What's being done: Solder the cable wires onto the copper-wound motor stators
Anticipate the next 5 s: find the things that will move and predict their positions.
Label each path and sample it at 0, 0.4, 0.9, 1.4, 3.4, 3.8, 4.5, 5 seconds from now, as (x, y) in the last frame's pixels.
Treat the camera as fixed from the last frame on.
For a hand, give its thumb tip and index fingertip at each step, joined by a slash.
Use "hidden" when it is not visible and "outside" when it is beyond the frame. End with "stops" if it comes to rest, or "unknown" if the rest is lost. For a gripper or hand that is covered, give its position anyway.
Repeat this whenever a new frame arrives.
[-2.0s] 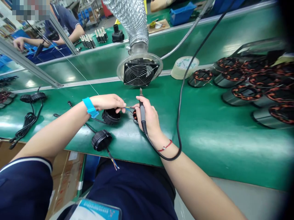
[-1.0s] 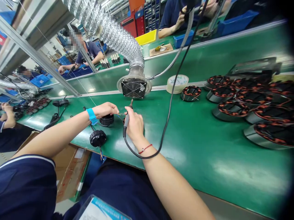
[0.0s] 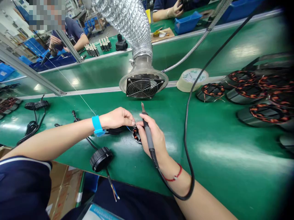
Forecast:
soldering iron: (147, 131) (150, 132) (144, 134) (147, 133) outside (231, 121) (156, 138) (157, 137)
copper-wound motor stator: (137, 134) (139, 133) (141, 130) (141, 129) (109, 92) stops
black end cap with cable: (115, 130) (113, 129) (113, 131) (114, 132) (98, 101) stops
black end cap with cable: (101, 159) (101, 159) (101, 159) (101, 159) (101, 159) (114, 138) (109, 148) (109, 148)
copper-wound motor stator: hidden hidden hidden hidden outside (217, 117) (145, 138) (146, 135)
left hand: (136, 125)/(134, 127) (134, 121)/(129, 125) (132, 124)/(130, 127) (131, 123)/(130, 128) (91, 153)/(97, 139) (109, 142)/(110, 142) (134, 127)/(132, 132) (136, 134)/(131, 137)
right hand: (139, 125)/(138, 116) (143, 130)/(142, 117) (138, 129)/(136, 120) (141, 127)/(141, 117) outside (215, 119)/(216, 112) (145, 145)/(144, 128) (143, 143)/(145, 126)

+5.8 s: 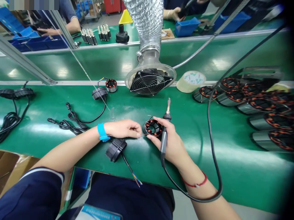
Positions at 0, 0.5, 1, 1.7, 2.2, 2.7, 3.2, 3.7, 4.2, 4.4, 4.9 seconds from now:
soldering iron: (165, 133) (172, 131) (191, 138) (168, 128) (168, 132) (194, 154) (193, 157) (190, 156) (189, 158) (191, 156) (182, 136)
black end cap with cable: (116, 149) (120, 144) (121, 134) (118, 137) (119, 139) (122, 135) (126, 134) stops
copper-wound motor stator: (153, 128) (160, 129) (159, 131) (150, 128) (155, 131) (160, 129) stops
left hand: (142, 137)/(139, 138) (131, 168)/(132, 167) (137, 127)/(137, 126) (143, 122)/(140, 128) (145, 128)/(144, 133) (147, 124)/(144, 128) (147, 121)/(145, 125) (148, 120)/(146, 124) stops
right hand: (148, 134)/(155, 118) (158, 137)/(161, 119) (167, 127)/(173, 116) (149, 126)/(160, 113) (149, 129)/(158, 118) (174, 140)/(181, 132) (174, 144)/(180, 140) (170, 144)/(176, 138) (170, 145)/(176, 139) (172, 145)/(179, 138) (163, 123)/(166, 111)

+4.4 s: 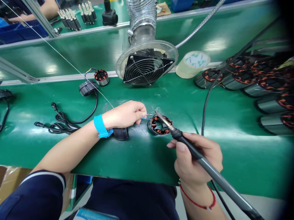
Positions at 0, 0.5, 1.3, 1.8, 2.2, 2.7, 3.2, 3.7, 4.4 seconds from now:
soldering iron: (198, 155) (186, 133) (165, 126) (177, 128) (171, 129) (171, 127) (196, 171) (193, 170) (198, 171)
black end cap with cable: (120, 133) (120, 133) (120, 133) (120, 136) (118, 139) (119, 137) stops
left hand: (145, 115)/(143, 120) (144, 114)/(143, 119) (145, 115)/(142, 119) (150, 118)/(146, 122) (144, 121)/(143, 126) (143, 119)/(142, 125) stops
right hand: (174, 142)/(182, 134) (163, 119)/(166, 104) (152, 122)/(157, 107) (154, 122)/(165, 105) (153, 124)/(160, 107) (156, 120)/(161, 105) (173, 154)/(179, 147) (167, 153)/(175, 147) (170, 150)/(179, 143)

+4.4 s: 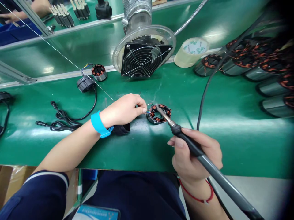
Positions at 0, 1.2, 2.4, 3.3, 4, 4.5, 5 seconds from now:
soldering iron: (200, 155) (167, 123) (165, 118) (200, 155) (201, 155) (203, 132) (166, 115)
copper-wound motor stator: (159, 114) (155, 113) (152, 109) (157, 109) (157, 109) (157, 109) (153, 109)
right hand: (172, 138)/(180, 130) (153, 116)/(158, 102) (153, 112)/(155, 97) (174, 140)/(181, 131) (175, 141)/(182, 131) (176, 121)/(180, 103) (153, 113)/(152, 99)

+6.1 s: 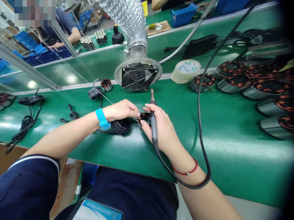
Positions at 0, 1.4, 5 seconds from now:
black end cap with cable: (121, 126) (117, 133) (51, 73)
copper-wound motor stator: (144, 120) (145, 122) (70, 74)
left hand: (140, 116)/(140, 119) (143, 122)/(139, 129) (42, 110)/(29, 112)

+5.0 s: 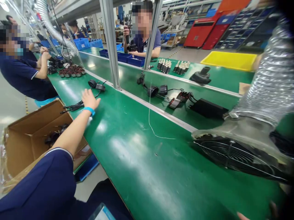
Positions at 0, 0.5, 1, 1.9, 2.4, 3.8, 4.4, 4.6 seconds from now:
soldering iron: hidden hidden outside outside hidden (215, 216) (218, 218) outside
black end cap with cable: (92, 84) (102, 117) (171, 141) (143, 171) stops
black end cap with cable: (100, 87) (118, 118) (149, 217) (124, 180) stops
copper-wound motor stator: hidden hidden hidden hidden hidden (196, 200) (199, 197) (206, 202)
thin solder wire: (149, 116) (149, 116) (149, 116) (147, 92) (153, 107) (159, 106) stops
left hand: (102, 97)/(92, 91) (124, 151)/(122, 144) (125, 161)/(127, 147) (172, 123)/(172, 119) (178, 138)/(173, 139) (202, 190)/(190, 188) (193, 184)/(189, 188) (187, 171)/(187, 175)

